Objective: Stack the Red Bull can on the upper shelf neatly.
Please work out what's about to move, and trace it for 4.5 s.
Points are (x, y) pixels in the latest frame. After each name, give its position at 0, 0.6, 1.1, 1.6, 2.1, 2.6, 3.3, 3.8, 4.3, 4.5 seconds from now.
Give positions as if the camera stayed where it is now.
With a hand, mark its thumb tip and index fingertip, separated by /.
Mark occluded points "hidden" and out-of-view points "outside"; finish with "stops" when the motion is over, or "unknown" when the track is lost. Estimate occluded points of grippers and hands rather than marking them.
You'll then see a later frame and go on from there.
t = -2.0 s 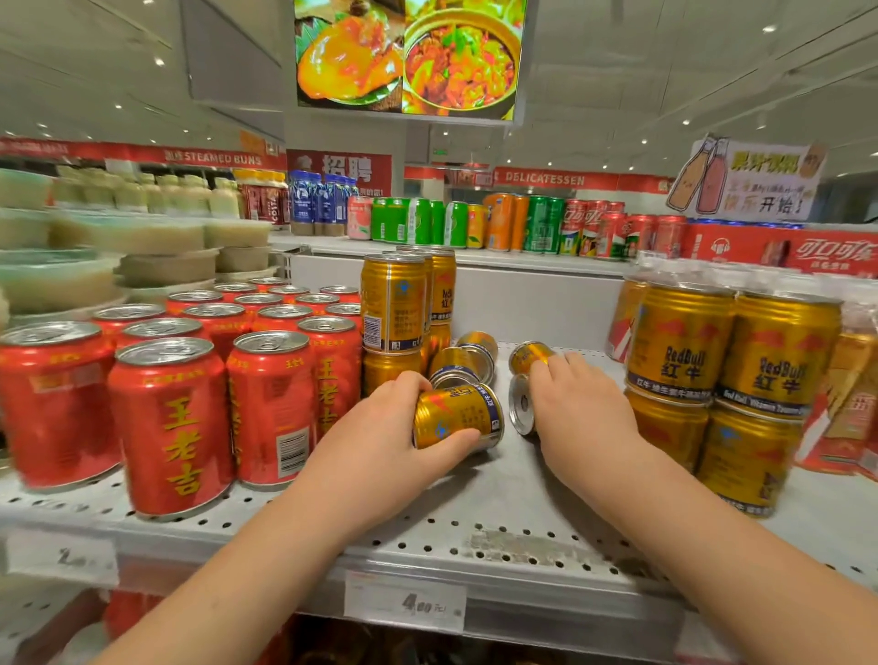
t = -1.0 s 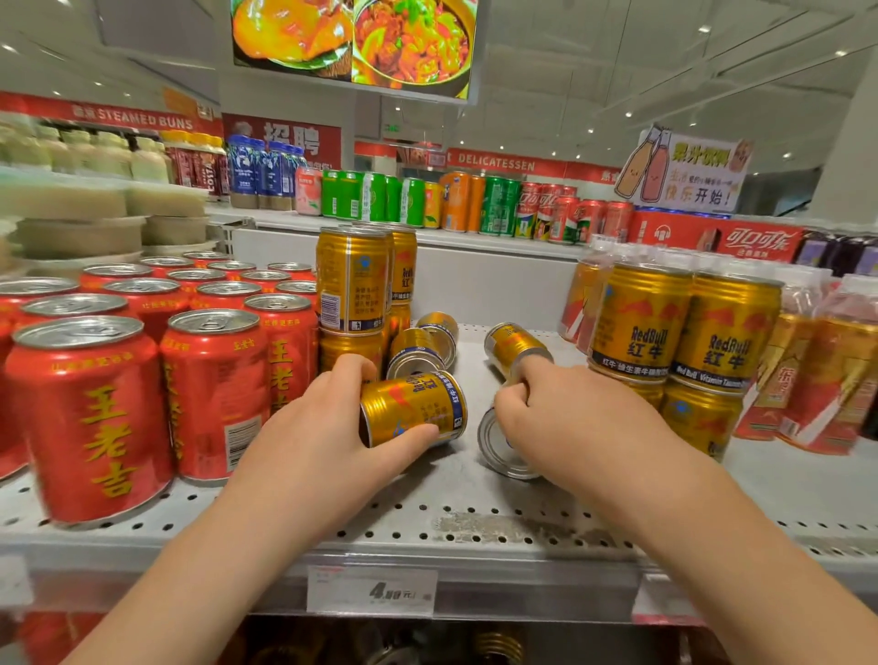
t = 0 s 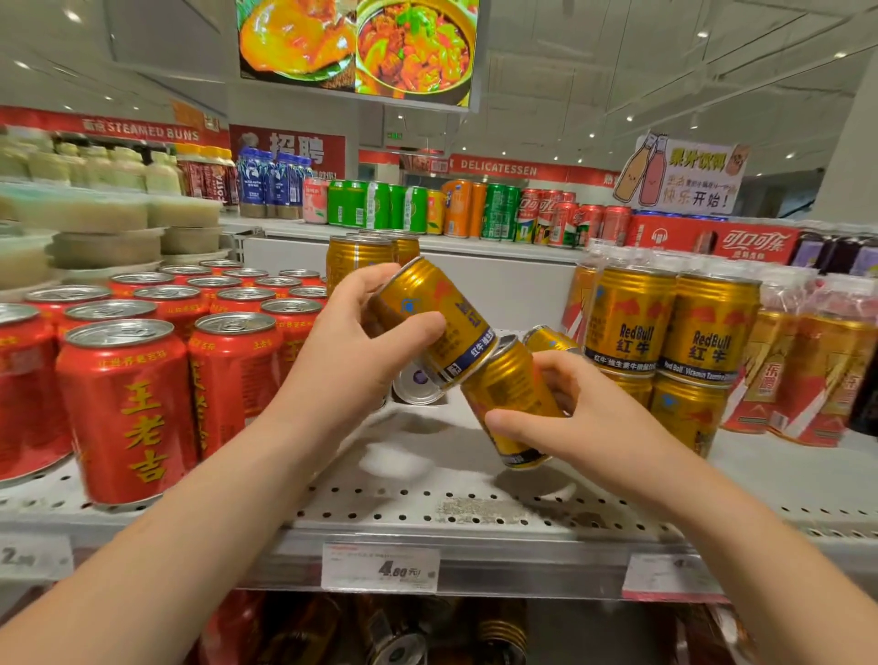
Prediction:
gold Red Bull can: (432, 322) (528, 313) (541, 317) (550, 312) (550, 309) (523, 302) (512, 295) stops
gold Red Bull can: (513, 402) (530, 422) (525, 424) (537, 409) (540, 404) (520, 387) (507, 378) stops
gold Red Bull can: (708, 326) (708, 326) (708, 326) (708, 326) (706, 326) (636, 308) (599, 281) stops
gold Red Bull can: (686, 414) (686, 414) (686, 414) (686, 414) (682, 421) (623, 389) hidden hidden hidden hidden
gold Red Bull can: (417, 383) (417, 383) (417, 383) (417, 383) (417, 383) (417, 383) (417, 383) (427, 364) (429, 374) (436, 377)
gold Red Bull can: (549, 340) (549, 340) (549, 340) hidden hidden hidden (577, 354) (596, 368) (617, 386) (631, 402)
left hand: (439, 321)/(409, 274) (561, 315)/(510, 239) (542, 340)/(528, 285) (549, 384)/(533, 345) (551, 381)/(531, 343) (525, 367)/(483, 303) (492, 357)/(476, 328) (445, 376)/(431, 336) (459, 379)/(429, 369) (471, 353)/(419, 367)
right hand: (486, 417)/(503, 363) (509, 418)/(510, 382) (500, 446)/(547, 378) (548, 423)/(565, 366) (689, 392)/(678, 388) (613, 358)/(610, 366) (597, 342)/(576, 314) (580, 367)/(578, 344) (610, 408)/(613, 371) (614, 367)/(633, 357)

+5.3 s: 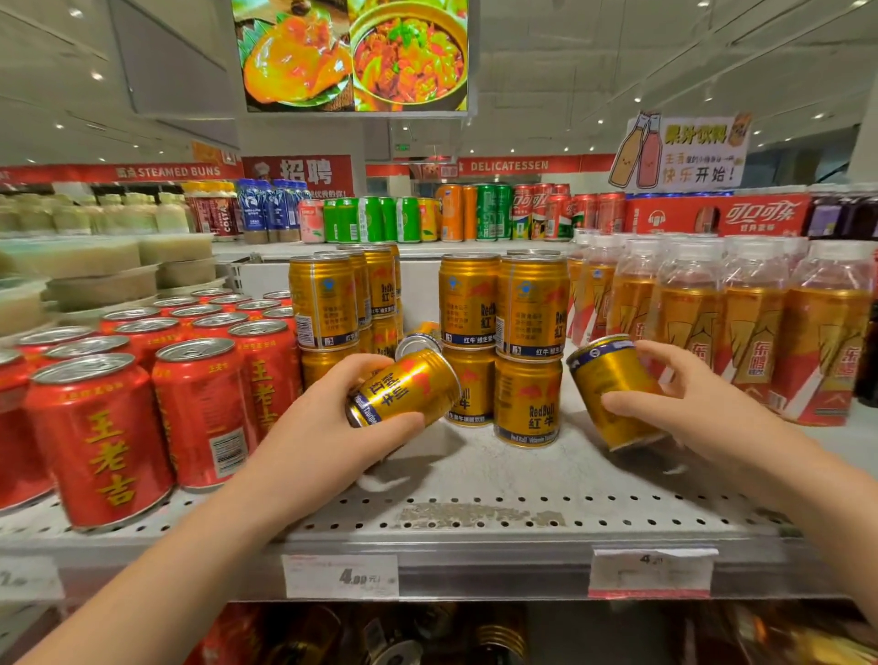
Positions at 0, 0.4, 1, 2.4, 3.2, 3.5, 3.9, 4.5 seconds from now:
gold Red Bull can: (403, 392) (502, 355) (587, 356) (665, 316) stops
gold Red Bull can: (617, 392) (646, 417) (711, 411) (665, 423) (662, 419) (649, 415) (634, 413) (650, 415)
gold Red Bull can: (420, 343) (420, 343) (420, 343) (420, 343) (420, 343) (425, 333) (425, 338) (414, 397)
left hand: (426, 419)/(406, 360) (527, 404)/(488, 317) (624, 387)/(583, 333) (703, 338)/(646, 302) (422, 293)/(442, 304) (425, 377)/(443, 317) (420, 386)/(430, 333) (439, 365)/(391, 379)
right hand: (602, 402)/(620, 338) (636, 445)/(652, 347) (688, 434)/(713, 355) (670, 410)/(672, 362) (682, 408)/(658, 357) (662, 407)/(649, 370) (653, 394)/(657, 351) (665, 409)/(655, 371)

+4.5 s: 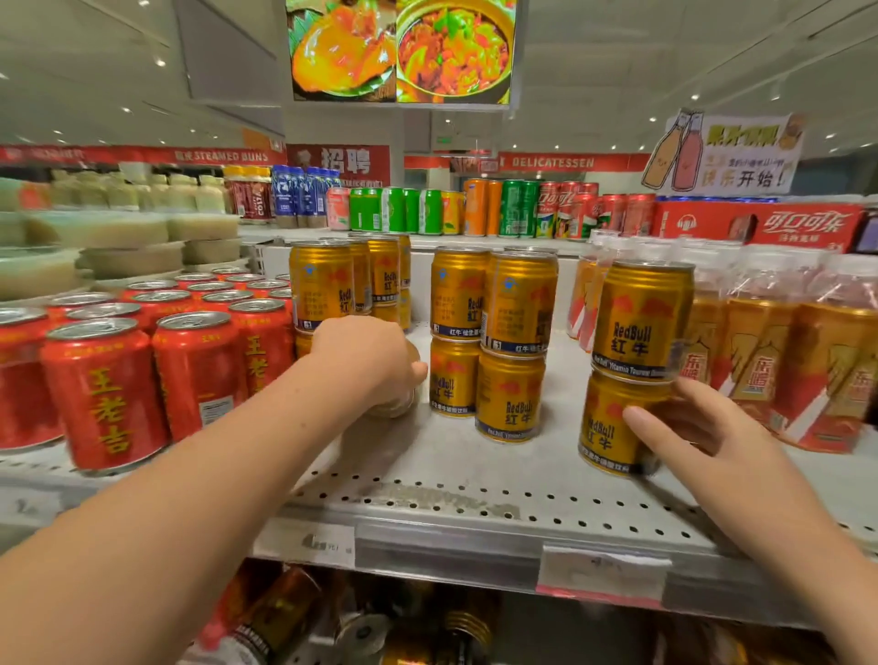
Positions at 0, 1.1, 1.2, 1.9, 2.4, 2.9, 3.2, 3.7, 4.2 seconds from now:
gold Red Bull can: (458, 291) (458, 291) (458, 291) (460, 293) (415, 298) (398, 298) (396, 293) (385, 288) (373, 287)
gold Red Bull can: (453, 376) (453, 376) (453, 376) (458, 376) (417, 391) (384, 391) (386, 388) (381, 375) (363, 370)
gold Red Bull can: (642, 319) (642, 321) (641, 319) (646, 319) (621, 318) (584, 306) stops
gold Red Bull can: (623, 421) (624, 422) (622, 422) (628, 422) (605, 416) (574, 395) stops
gold Red Bull can: (399, 384) (410, 344) (412, 342) (430, 339) hidden hidden hidden hidden hidden
left hand: (428, 355)/(378, 365) (426, 362)/(387, 335) (422, 358)/(379, 304) (479, 346)/(441, 295) (430, 359)/(394, 319) (408, 352)/(387, 311) (411, 309)/(374, 259) (384, 311)/(375, 240) (368, 310)/(370, 253)
right hand: (635, 415)/(635, 377) (645, 406)/(642, 369) (644, 404)/(640, 368) (643, 418)/(637, 370) (593, 421)/(606, 369) (435, 435)/(456, 384) (360, 391)/(412, 377) (369, 381)/(400, 352) (364, 386)/(391, 358)

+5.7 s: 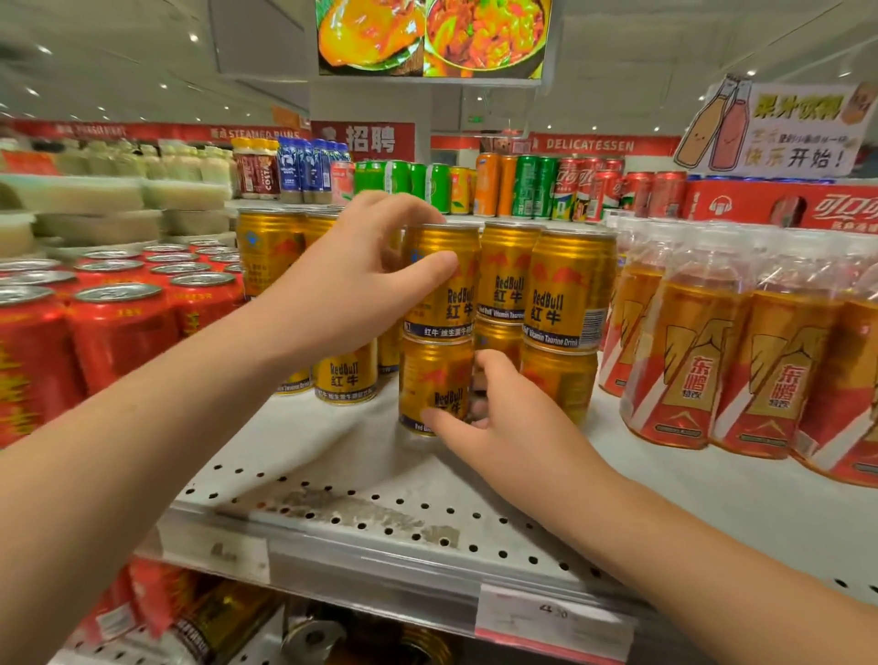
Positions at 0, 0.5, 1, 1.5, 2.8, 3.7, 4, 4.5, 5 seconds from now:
gold Red Bull can: (440, 280) (410, 272) (416, 274) (401, 257) stops
gold Red Bull can: (435, 384) (404, 368) stops
gold Red Bull can: (506, 271) (506, 271) (506, 271) (506, 271) (506, 271) (533, 270) (539, 272) (575, 289) (565, 289)
gold Red Bull can: (497, 346) (497, 346) (497, 346) (497, 346) (497, 346) (522, 356) (525, 358) (554, 392) (547, 389)
gold Red Bull can: (568, 287) (568, 287) (568, 287) (568, 287) (479, 281) (477, 277) (477, 277) (480, 287) (482, 296)
gold Red Bull can: (557, 380) (557, 380) (557, 380) (557, 380) (469, 385) stops
left hand: (463, 250)/(452, 213) (409, 241)/(424, 209) (411, 269)/(417, 227) (472, 382)/(478, 371) (488, 257)/(484, 219) (455, 239)/(458, 233) (456, 249)/(457, 236) (584, 248)/(589, 222) (590, 224)/(589, 222)
right hand: (416, 405)/(447, 371) (382, 381)/(429, 359) (427, 427)/(435, 369) (600, 414)/(584, 390) (459, 395)/(478, 342) (495, 377)/(515, 316) (495, 377)/(512, 323) (535, 414)/(554, 366) (527, 400)/(555, 367)

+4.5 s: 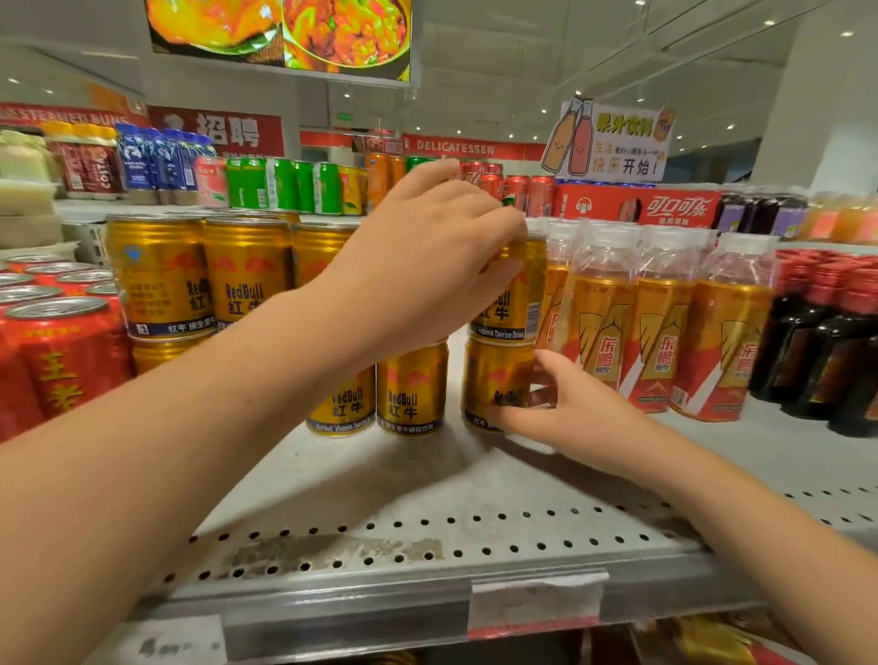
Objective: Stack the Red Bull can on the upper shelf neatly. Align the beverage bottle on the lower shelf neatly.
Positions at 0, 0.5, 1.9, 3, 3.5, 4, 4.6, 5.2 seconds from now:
gold Red Bull can: (512, 288) (497, 288) (490, 290) (490, 290) (490, 290) hidden hidden hidden
orange energy drink bottle: hidden hidden hidden (734, 648) (734, 648) (715, 643) (728, 634) (710, 622)
orange energy drink bottle: hidden hidden hidden outside (667, 617) (636, 577) (698, 652) (698, 652)
left hand: (522, 250)/(517, 225) (519, 227)/(515, 225) (383, 446)/(385, 451) outside outside/(668, 650) (677, 646)/(660, 566) (702, 610)/outside (714, 599)/(675, 618)
right hand: (483, 410)/(491, 362) (472, 397)/(489, 361) (536, 428)/(541, 381) outside outside/(813, 656) outside/(726, 583) (700, 566)/(702, 545) (705, 573)/(712, 543)

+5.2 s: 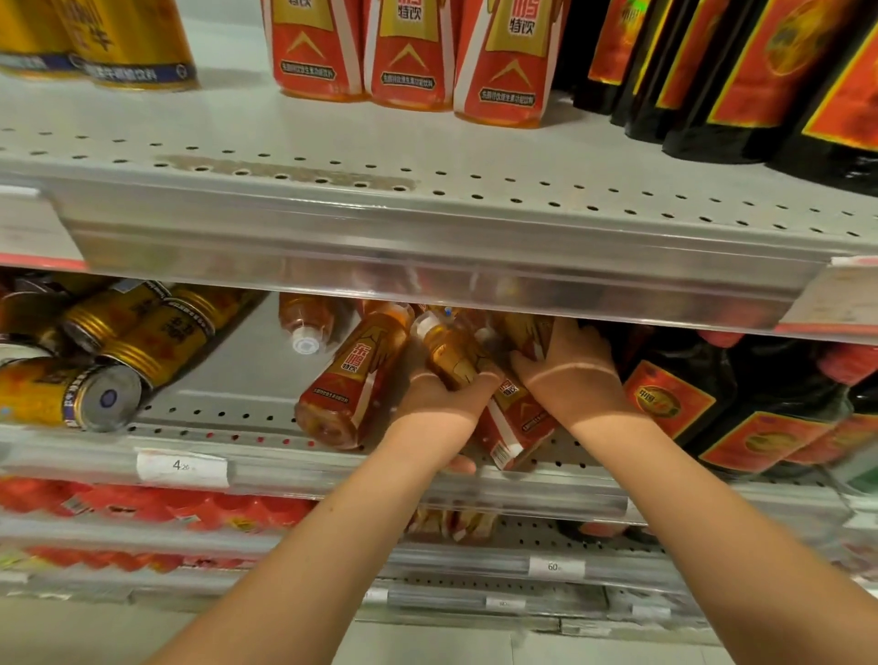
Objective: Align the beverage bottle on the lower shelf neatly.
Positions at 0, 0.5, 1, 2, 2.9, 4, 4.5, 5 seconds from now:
orange energy drink bottle: (480, 388) (463, 358) (491, 356) (513, 337) (524, 356) hidden hidden hidden
orange energy drink bottle: (524, 337) (537, 376) (560, 385) (558, 390) (564, 385) (545, 367) (572, 368) (576, 366)
left hand: (492, 369)/(456, 383) (481, 365)/(443, 317) (512, 356)/(484, 314) (533, 338)/(532, 326) (539, 332)/(542, 327) (565, 405)/(520, 334) (573, 388)/(544, 346) (406, 328)/(383, 298)
right hand: (509, 352)/(543, 330) (506, 383)/(557, 335) (536, 408)/(598, 366) (528, 429)/(581, 383) (544, 418)/(575, 384) (525, 455)/(520, 455) (540, 447)/(540, 452) (466, 420)/(460, 379)

